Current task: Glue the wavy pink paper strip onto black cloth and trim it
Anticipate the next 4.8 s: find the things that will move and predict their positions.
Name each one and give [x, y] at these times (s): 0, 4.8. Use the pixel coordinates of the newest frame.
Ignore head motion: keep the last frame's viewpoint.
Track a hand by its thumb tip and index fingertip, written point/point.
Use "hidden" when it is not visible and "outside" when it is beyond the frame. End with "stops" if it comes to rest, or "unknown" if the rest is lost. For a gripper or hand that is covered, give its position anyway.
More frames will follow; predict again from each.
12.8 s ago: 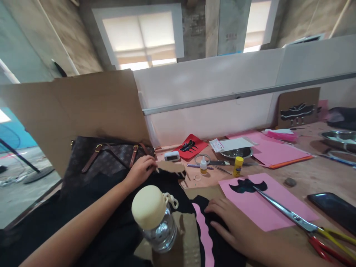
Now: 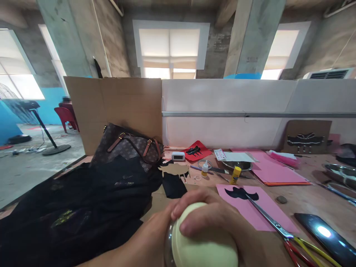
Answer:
clear bottle with cream lid: [201, 241] [170, 138]
left hand: [187, 260]/[190, 218] [185, 195]/[187, 194]
right hand: outside/[158, 219] [218, 232]/[207, 231]

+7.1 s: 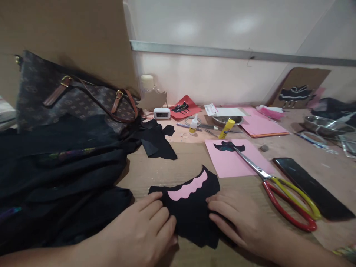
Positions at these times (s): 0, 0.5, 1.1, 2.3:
black cloth piece: [192, 211] [199, 217] [180, 207] [179, 212]
wavy pink paper strip: [190, 188] [189, 192] [186, 188] [183, 191]
left hand: [181, 239]/[176, 225] [186, 263]/[197, 225] [167, 202]/[165, 180] [170, 212]/[177, 192]
right hand: [215, 212]/[206, 210] [206, 214]/[199, 208] [196, 221]/[189, 211] [194, 221]/[184, 204]

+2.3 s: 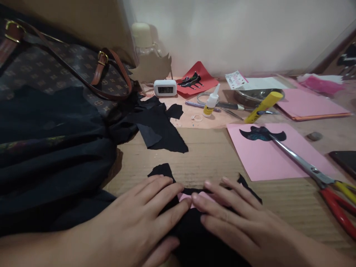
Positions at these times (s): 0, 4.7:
black cloth piece: [194, 234] [212, 211]
wavy pink paper strip: [197, 199] [205, 189]
right hand: [215, 244]/[199, 218] [236, 215]/[230, 193]

